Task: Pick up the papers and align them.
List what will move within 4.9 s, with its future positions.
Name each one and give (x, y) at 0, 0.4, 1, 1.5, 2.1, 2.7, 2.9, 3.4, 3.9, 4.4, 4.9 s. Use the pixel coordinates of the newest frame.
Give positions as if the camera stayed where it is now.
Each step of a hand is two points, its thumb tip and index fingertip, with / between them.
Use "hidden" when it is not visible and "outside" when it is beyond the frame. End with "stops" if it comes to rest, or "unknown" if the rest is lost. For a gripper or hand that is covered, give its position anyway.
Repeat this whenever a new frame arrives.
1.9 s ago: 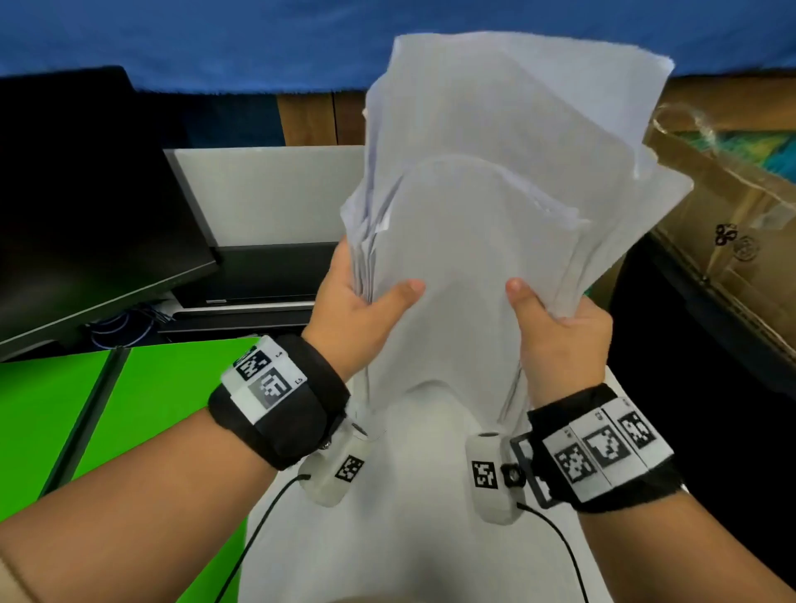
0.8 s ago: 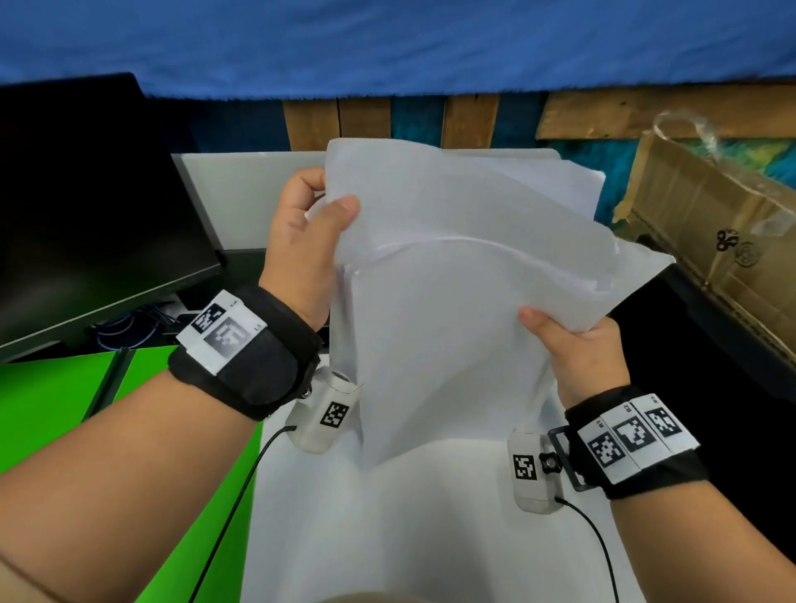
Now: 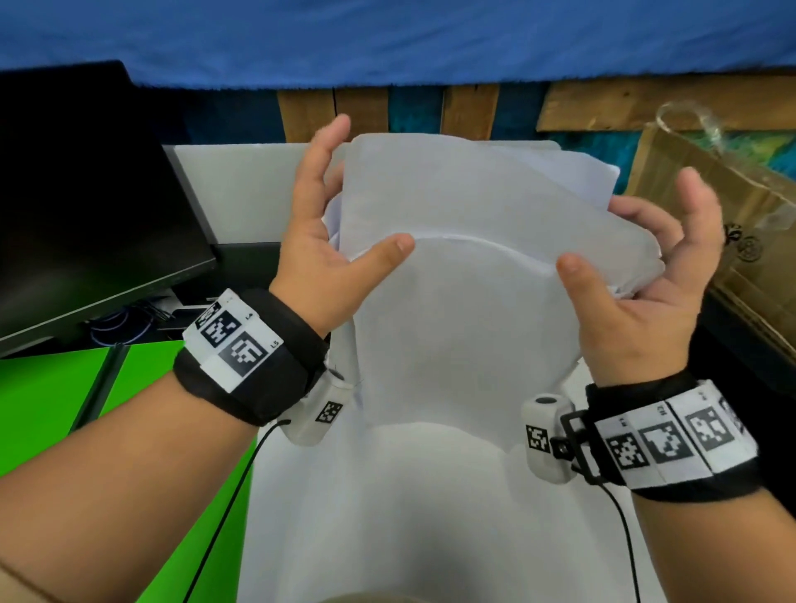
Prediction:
stack of white papers: (473, 283) (474, 282) (472, 283) (467, 293) (463, 295) (468, 301) (466, 309) (465, 314) (460, 320) (453, 326) (457, 332)
left hand: (410, 233)/(345, 130) (425, 223)/(372, 120) (407, 191)/(386, 128) (376, 200)/(353, 188) (407, 329)/(391, 300) (414, 246)/(400, 184) (415, 237)/(408, 215) (393, 230)/(392, 217) (414, 253)/(386, 220) (390, 249)/(382, 222) (410, 329)/(377, 268)
right hand: (569, 251)/(669, 170) (585, 245)/(583, 242) (580, 264)/(580, 194) (522, 299)/(591, 228) (534, 279)/(577, 260) (597, 232)/(591, 225) (618, 243)/(613, 242) (589, 256)/(591, 232) (592, 237)/(568, 245) (506, 320)/(523, 286) (538, 294)/(591, 259)

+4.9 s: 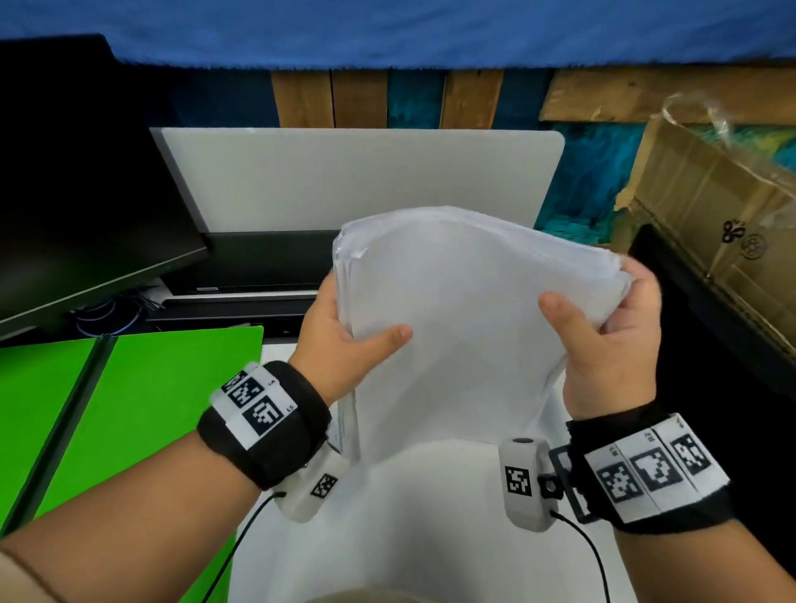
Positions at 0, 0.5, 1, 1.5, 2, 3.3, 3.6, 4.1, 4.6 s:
stack of white papers: (458, 329) (453, 337) (448, 358) (456, 273) (448, 357) (445, 372) (450, 364) (446, 362) (449, 346)
left hand: (409, 325)/(376, 261) (403, 276)/(377, 235) (449, 305)/(455, 268) (336, 314)/(324, 290) (350, 345)/(337, 319) (314, 301)/(321, 306) (355, 362)/(324, 301) (353, 321)/(328, 290) (364, 342)/(341, 285)
right hand: (544, 291)/(599, 255) (606, 254)/(591, 249) (505, 286)/(500, 283) (584, 276)/(595, 261) (550, 345)/(564, 338) (585, 322)/(584, 324) (544, 368)/(577, 321) (564, 331)/(574, 323) (558, 313)/(588, 298)

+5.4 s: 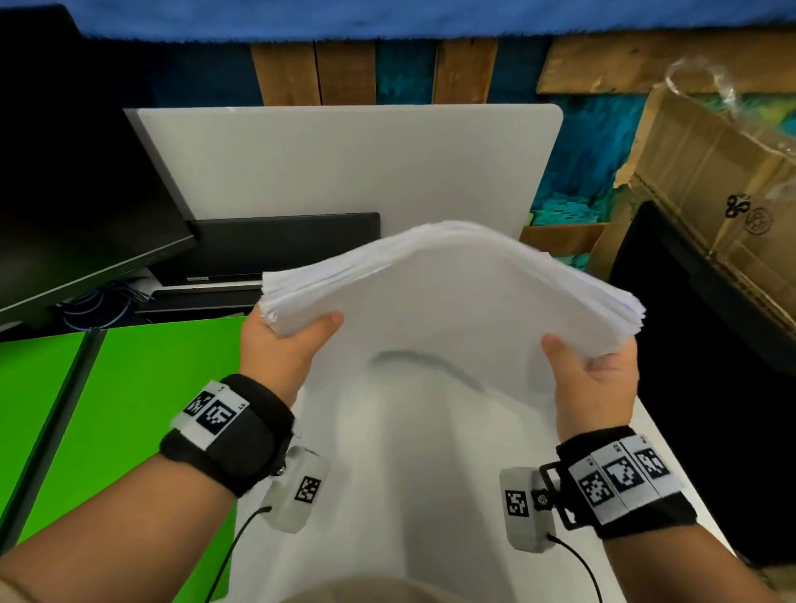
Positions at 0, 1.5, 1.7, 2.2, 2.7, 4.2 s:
stack of white papers: (450, 308) (454, 346) (459, 303) (465, 321) (463, 317) (452, 303)
left hand: (335, 316)/(319, 285) (433, 295)/(421, 298) (397, 265)/(387, 271) (402, 310)/(389, 268) (395, 257)/(383, 200) (403, 351)/(388, 312)
right hand: (544, 332)/(581, 308) (489, 300)/(509, 292) (540, 312)/(566, 305) (550, 267)/(597, 245) (581, 244)/(616, 188) (538, 264)/(602, 221)

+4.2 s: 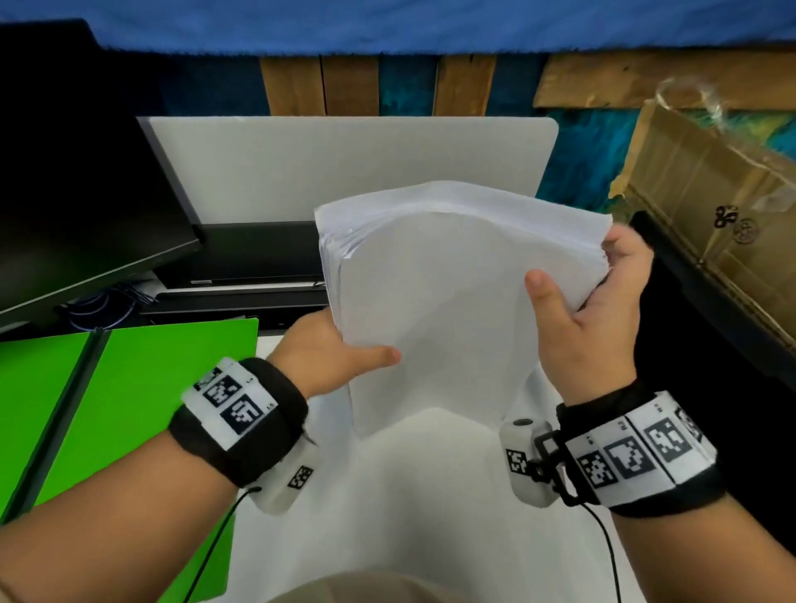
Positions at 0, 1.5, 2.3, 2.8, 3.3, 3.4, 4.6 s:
stack of white papers: (450, 305) (470, 290) (432, 332) (430, 332) (434, 364) (441, 350) (435, 338)
left hand: (402, 351)/(388, 313) (318, 325)/(312, 314) (315, 286)/(321, 283) (344, 325)/(318, 287) (342, 349)/(340, 318) (342, 337)/(340, 307) (368, 295)/(347, 306)
right hand: (531, 268)/(591, 227) (570, 268)/(595, 270) (552, 302)/(542, 318) (524, 318)/(538, 306) (518, 363)/(528, 352) (526, 356)/(534, 344) (563, 320)/(574, 314)

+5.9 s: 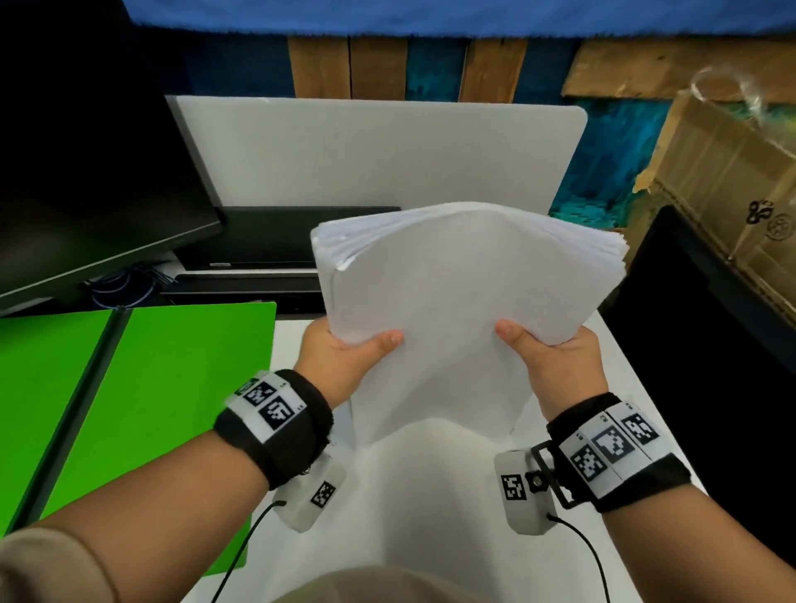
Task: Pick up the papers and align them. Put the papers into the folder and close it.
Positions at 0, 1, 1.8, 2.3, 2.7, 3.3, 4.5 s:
stack of white papers: (454, 313) (256, 390) (405, 388) (410, 392) (410, 393) (456, 370) hidden
green folder: (81, 410) (67, 447) (321, 407) (327, 408) (329, 411) (378, 402) (490, 362)
left hand: (399, 332)/(389, 308) (76, 423)/(77, 421) (317, 388)/(315, 378) (255, 396)/(221, 374) (181, 396)/(153, 404) (330, 350)/(349, 341) (420, 382)/(416, 376)
right hand: (496, 321)/(509, 311) (309, 416)/(306, 408) (447, 419)/(454, 410) (451, 413)/(484, 389) (448, 429)/(481, 404) (478, 415)/(486, 407) (577, 387)/(590, 400)

